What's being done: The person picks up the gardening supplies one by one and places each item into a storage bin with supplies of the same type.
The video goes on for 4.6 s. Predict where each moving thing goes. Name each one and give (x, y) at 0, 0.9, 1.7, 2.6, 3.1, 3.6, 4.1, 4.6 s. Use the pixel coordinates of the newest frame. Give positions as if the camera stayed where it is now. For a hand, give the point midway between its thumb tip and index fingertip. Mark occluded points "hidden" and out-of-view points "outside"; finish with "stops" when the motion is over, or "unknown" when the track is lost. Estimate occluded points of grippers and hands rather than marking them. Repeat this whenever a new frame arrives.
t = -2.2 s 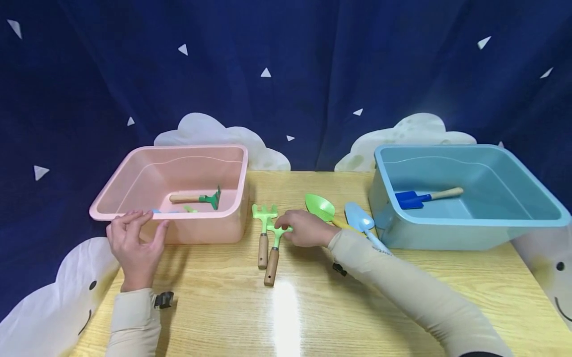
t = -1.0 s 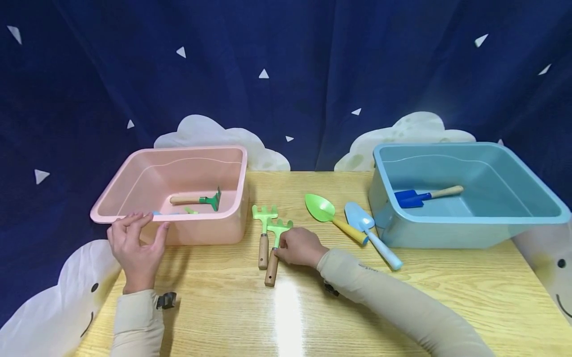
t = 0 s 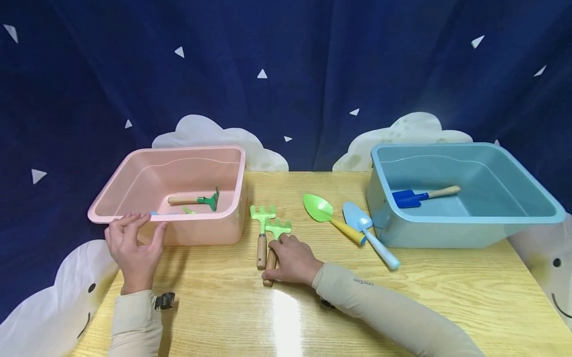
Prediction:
light green rake with wooden handle: (273, 251) (285, 243) (291, 242) stops
right hand: (270, 264) (286, 254) (301, 245) (303, 241) (301, 243) stops

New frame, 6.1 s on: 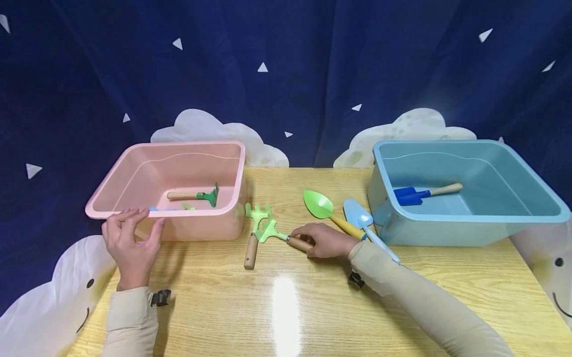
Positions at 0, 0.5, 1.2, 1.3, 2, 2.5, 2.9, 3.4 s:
light green rake with wooden handle: (288, 239) (288, 238) (289, 226) (289, 223) (290, 201) (280, 186) (262, 177) (238, 172)
right hand: (300, 243) (300, 243) (303, 233) (303, 230) (308, 208) (297, 195) (281, 185) (260, 178)

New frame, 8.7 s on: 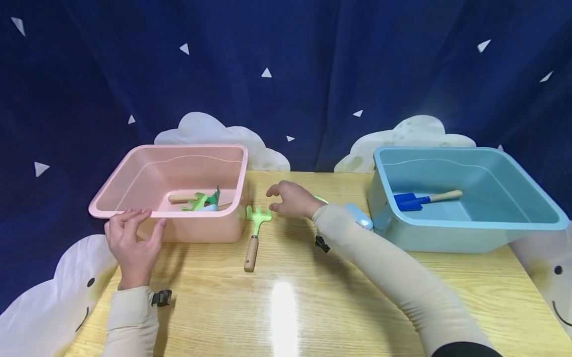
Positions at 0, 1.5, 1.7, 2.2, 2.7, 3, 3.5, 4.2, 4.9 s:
light green rake with wooden handle: (255, 238) (256, 237) (264, 234) (274, 229) (275, 228) (276, 229) (280, 231) (278, 233) (276, 239)
right hand: (271, 201) (260, 245) (270, 240) (281, 235) (281, 233) (283, 232) (291, 235) (293, 240) (294, 240)

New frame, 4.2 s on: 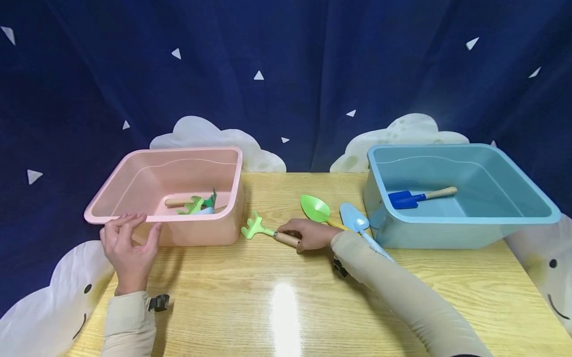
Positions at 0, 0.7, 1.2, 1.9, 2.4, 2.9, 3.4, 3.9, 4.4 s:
light green rake with wooden handle: (274, 234) (272, 240) (271, 242) (270, 244) (269, 246) (268, 248) (267, 247) (273, 233) (276, 218)
right hand: (290, 240) (290, 240) (286, 245) (284, 247) (285, 248) (284, 250) (282, 250) (287, 238) (290, 224)

